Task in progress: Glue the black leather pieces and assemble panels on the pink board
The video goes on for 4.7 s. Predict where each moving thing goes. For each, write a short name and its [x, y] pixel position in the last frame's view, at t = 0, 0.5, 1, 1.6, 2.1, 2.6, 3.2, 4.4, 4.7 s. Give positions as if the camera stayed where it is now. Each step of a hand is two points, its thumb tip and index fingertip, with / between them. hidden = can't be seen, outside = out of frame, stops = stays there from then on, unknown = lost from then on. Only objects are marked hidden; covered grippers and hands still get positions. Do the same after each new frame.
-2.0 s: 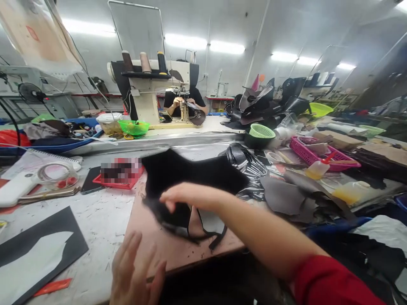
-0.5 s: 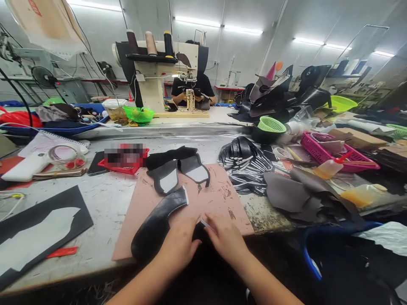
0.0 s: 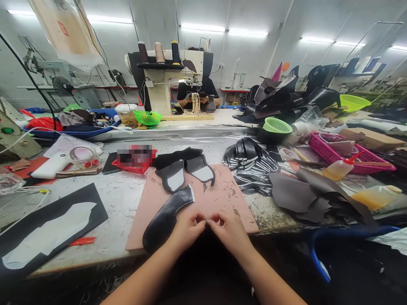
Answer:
black leather shoe upper with white patches: [183, 169] [183, 169] [183, 169] [183, 169] [183, 169] [183, 169] [183, 169] [179, 117] [188, 169]
curved black leather piece: [165, 222] [165, 221] [176, 230] [180, 222] [179, 225] [179, 222] [186, 222] [175, 237] [174, 229]
white tape backing strip: [207, 221] [205, 221] [264, 267] hidden hidden hidden hidden hidden hidden
left hand: [205, 222]/[206, 224] [204, 221]/[203, 224] [194, 207]/[195, 192] [194, 190]/[194, 193] [192, 194]/[196, 197] [191, 186]/[192, 189] [215, 256]/[215, 231] [202, 265]/[208, 237] [195, 253]/[199, 239]
right hand: [210, 219]/[208, 223] [205, 219]/[203, 224] [249, 244]/[256, 260] [196, 187]/[198, 189] [197, 193]/[194, 196] [206, 199]/[205, 204] [208, 185]/[207, 184] [190, 128]/[191, 126] [195, 184]/[198, 175]

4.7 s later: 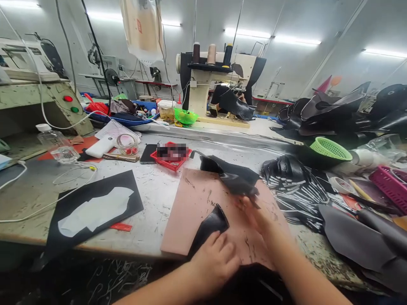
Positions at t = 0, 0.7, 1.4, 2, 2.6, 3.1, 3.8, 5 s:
black leather shoe upper with white patches: [234, 175] [239, 178] [238, 193] [233, 194] [233, 193] [234, 193] [236, 193] [234, 204]
curved black leather piece: [209, 236] [200, 220] [193, 223] [199, 216] [199, 216] [197, 215] [199, 214] [222, 236]
left hand: [233, 271]/[238, 255] [234, 266]/[240, 239] [223, 262]/[234, 244] [236, 244]/[238, 234] [236, 244]/[238, 234] [234, 246]/[236, 237] [249, 288]/[250, 239] [216, 219]/[215, 205]
right hand: [244, 194]/[242, 183] [248, 196]/[250, 181] [262, 223]/[269, 196] [259, 222]/[261, 203] [258, 225]/[260, 204] [258, 224]/[258, 205] [258, 225]/[257, 204] [203, 190]/[192, 189]

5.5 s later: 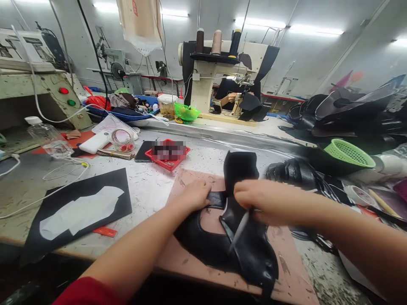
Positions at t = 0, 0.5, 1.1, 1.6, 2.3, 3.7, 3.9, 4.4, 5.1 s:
black leather shoe upper with white patches: [242, 216] [276, 278] hidden outside [306, 296] [297, 298] outside [300, 298] [303, 300]
curved black leather piece: [197, 237] [190, 269] outside outside outside outside outside stops
left hand: [207, 204]/[209, 194] [228, 234]/[228, 208] outside outside/[277, 303] outside/[281, 298] outside outside outside outside
right hand: [255, 211]/[246, 214] outside unknown

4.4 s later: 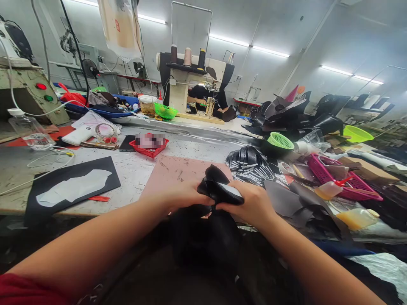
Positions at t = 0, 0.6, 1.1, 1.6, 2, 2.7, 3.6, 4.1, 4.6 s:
black leather shoe upper with white patches: [219, 199] [219, 198] [226, 160] [197, 188] [201, 177] [202, 180] [198, 169] [196, 165] [196, 165]
curved black leather piece: [189, 230] [189, 230] [177, 189] [201, 236] [165, 192] [193, 224] [192, 228] [175, 227] [175, 227]
right hand: [216, 203]/[227, 193] [224, 187]/[238, 199] [227, 145]/[223, 146] [214, 210]/[197, 195] [196, 193]/[188, 189] [236, 212]/[220, 203] [205, 215]/[208, 191] [271, 177]/[272, 175] [282, 185]/[282, 181]

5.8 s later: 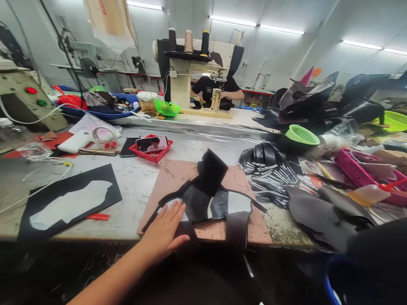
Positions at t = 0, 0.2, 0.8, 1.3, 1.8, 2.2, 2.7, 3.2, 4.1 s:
left hand: [185, 236]/[185, 208] [171, 222]/[178, 212] [162, 215]/[164, 208] [162, 213]/[160, 212] [162, 212]/[157, 212] [163, 213]/[156, 214] [164, 212]/[156, 213] [163, 212]/[159, 213] [171, 216]/[180, 206]

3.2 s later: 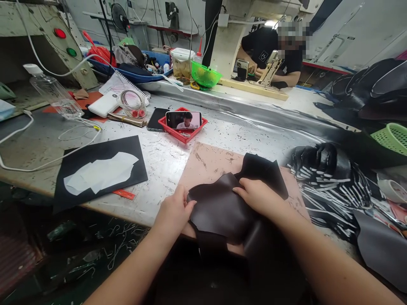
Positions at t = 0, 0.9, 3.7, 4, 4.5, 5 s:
black leather shoe upper with white patches: [259, 172] [259, 172] [238, 207] [243, 224] [282, 187] [282, 187]
dark brown leather lining panel: [238, 217] [238, 218] [229, 172] [233, 177] [221, 177] [221, 177]
left hand: [190, 201]/[186, 202] [199, 209]/[210, 199] [221, 235]/[225, 215] [230, 251]/[234, 224] [224, 201]/[209, 195] [217, 206]/[211, 205]
right hand: [235, 188]/[242, 196] [234, 188]/[239, 194] [277, 173]/[260, 166] [270, 183]/[253, 174] [248, 208]/[242, 193] [245, 214]/[257, 212]

